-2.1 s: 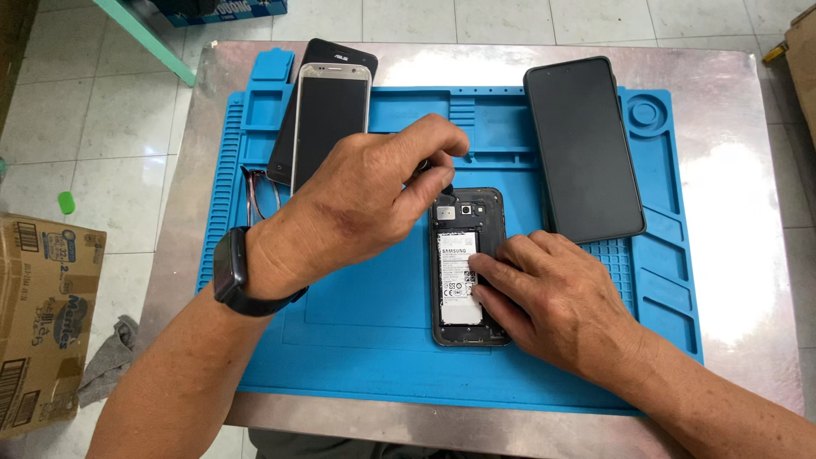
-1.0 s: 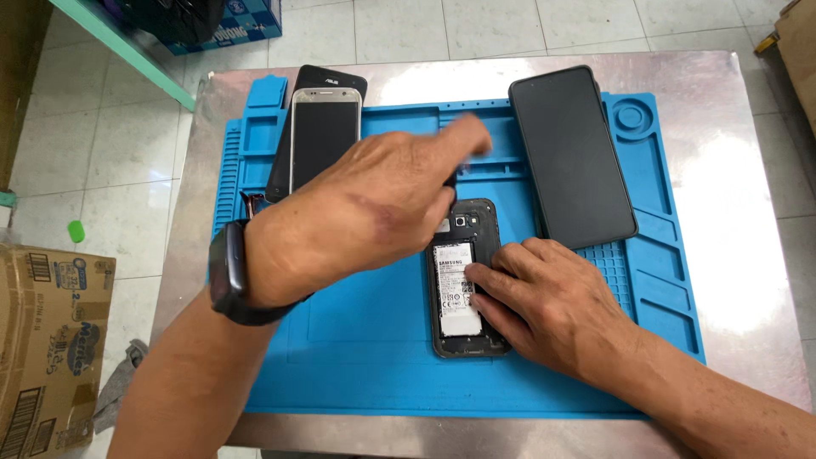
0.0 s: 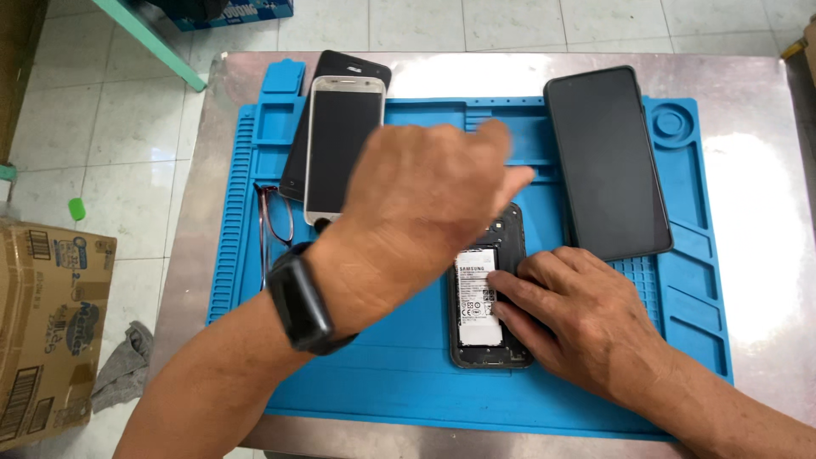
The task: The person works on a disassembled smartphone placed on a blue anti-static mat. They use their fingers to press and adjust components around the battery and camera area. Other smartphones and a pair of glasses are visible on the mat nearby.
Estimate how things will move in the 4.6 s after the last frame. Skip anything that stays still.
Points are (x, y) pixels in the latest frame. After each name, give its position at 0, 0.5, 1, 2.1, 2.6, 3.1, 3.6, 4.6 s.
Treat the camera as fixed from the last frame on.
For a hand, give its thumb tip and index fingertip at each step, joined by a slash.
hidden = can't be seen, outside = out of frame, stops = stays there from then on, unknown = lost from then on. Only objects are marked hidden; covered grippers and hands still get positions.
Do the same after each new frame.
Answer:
left hand: (532, 179)/(471, 170) (512, 169)/(501, 164) (515, 184)/(503, 158) (503, 158)/(492, 155) (449, 209)/(496, 201) (526, 187)/(483, 179) (467, 202)/(491, 200) (522, 168)/(513, 163)

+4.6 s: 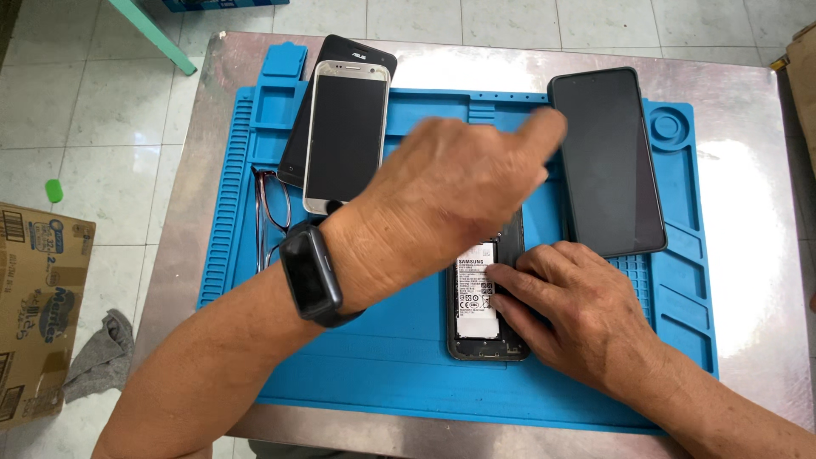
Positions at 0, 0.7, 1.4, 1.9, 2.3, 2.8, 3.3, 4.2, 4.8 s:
small black precision screwdriver: hidden hidden hidden hidden (426, 216) (429, 225) (433, 227) (461, 207) hidden
left hand: (531, 161)/(523, 155) (541, 169)/(498, 154) (506, 195)/(501, 177) (489, 197)/(501, 191) (434, 224)/(446, 191) (437, 231)/(452, 208) (435, 235)/(452, 217) (504, 196)/(490, 157) (449, 207)/(483, 176)

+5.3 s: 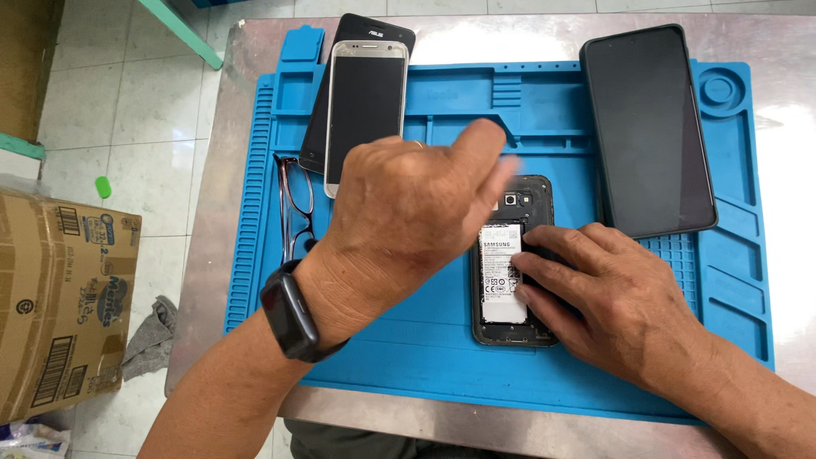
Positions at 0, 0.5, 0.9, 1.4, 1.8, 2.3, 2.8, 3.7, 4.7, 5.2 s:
left hand: (515, 160)/(474, 168) (479, 190)/(499, 180) (536, 192)/(490, 167) (510, 158)/(452, 185) (493, 155)/(471, 166) (485, 189)/(540, 156) (520, 182)/(536, 132) (494, 164)/(458, 179) (455, 194)/(496, 152) (477, 204)/(534, 149)
right hand: (517, 289)/(513, 257) (525, 281)/(541, 240) (532, 281)/(537, 243) stops

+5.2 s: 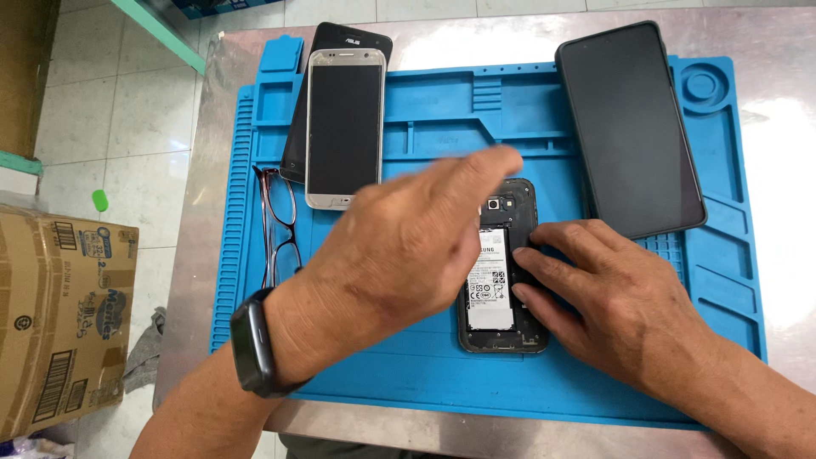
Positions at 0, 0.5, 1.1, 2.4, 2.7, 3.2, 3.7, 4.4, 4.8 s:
small black precision screwdriver: hidden hidden (447, 206) (445, 196) (471, 199) (515, 202) (518, 203) hidden hidden
left hand: (456, 211)/(508, 155) (480, 204)/(531, 172) (459, 199)/(468, 176) (469, 192)/(469, 159) (480, 190)/(488, 182) (508, 200)/(524, 188) (510, 201)/(533, 186) (523, 221)/(590, 192) (567, 208)/(621, 184)
right hand: (521, 288)/(519, 252) (520, 286)/(518, 254) (519, 286)/(520, 254) (525, 311)/(530, 247) (528, 312)/(532, 253) (525, 311)/(531, 255) (525, 310)/(530, 256) (525, 311)/(526, 252) (522, 303)/(523, 261)

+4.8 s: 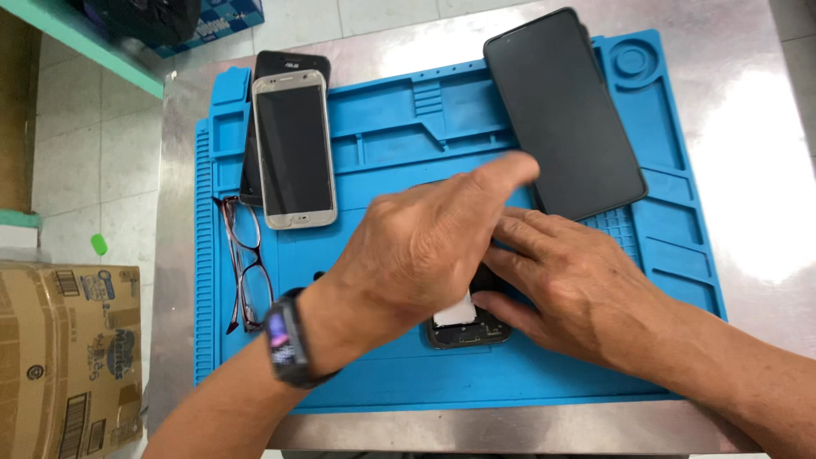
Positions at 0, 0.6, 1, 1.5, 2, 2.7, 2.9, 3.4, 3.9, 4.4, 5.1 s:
left hand: (483, 202)/(525, 174) (524, 173)/(468, 170) (522, 173)/(478, 185) (527, 188)/(469, 165) (488, 163)/(483, 152) (469, 194)/(516, 159) (506, 186)/(459, 169) (483, 169)/(451, 190) (457, 175)/(485, 154) (495, 183)/(488, 146) (502, 191)/(491, 164)

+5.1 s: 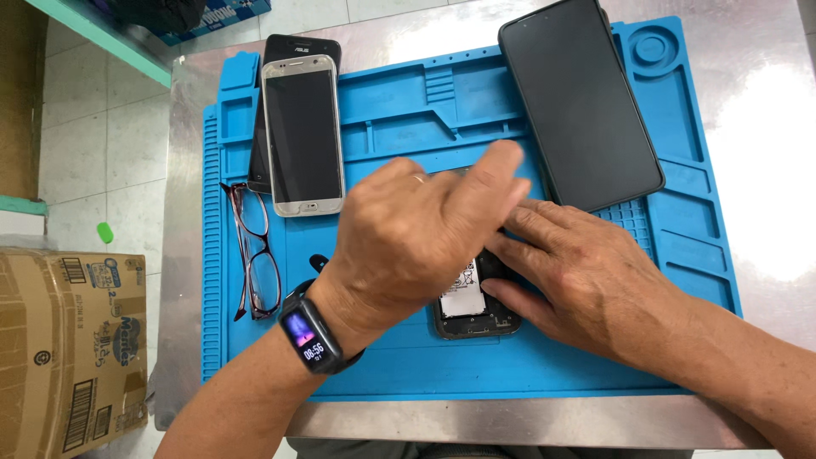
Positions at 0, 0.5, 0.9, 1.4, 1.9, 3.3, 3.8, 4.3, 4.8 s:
left hand: (521, 179)/(510, 151) (470, 172)/(511, 149) (506, 173)/(542, 153) (505, 172)/(538, 140) (504, 176)/(545, 147) (474, 176)/(514, 122) (499, 155)/(490, 88) (474, 182)/(524, 116) (475, 190)/(536, 133)
right hand: (487, 285)/(477, 234) (485, 286)/(473, 240) (484, 279)/(484, 250) (487, 278)/(488, 252) (485, 281)/(488, 253) (487, 282)/(481, 243) (488, 286)/(476, 236) (521, 250)/(508, 231) (542, 227)/(568, 244)

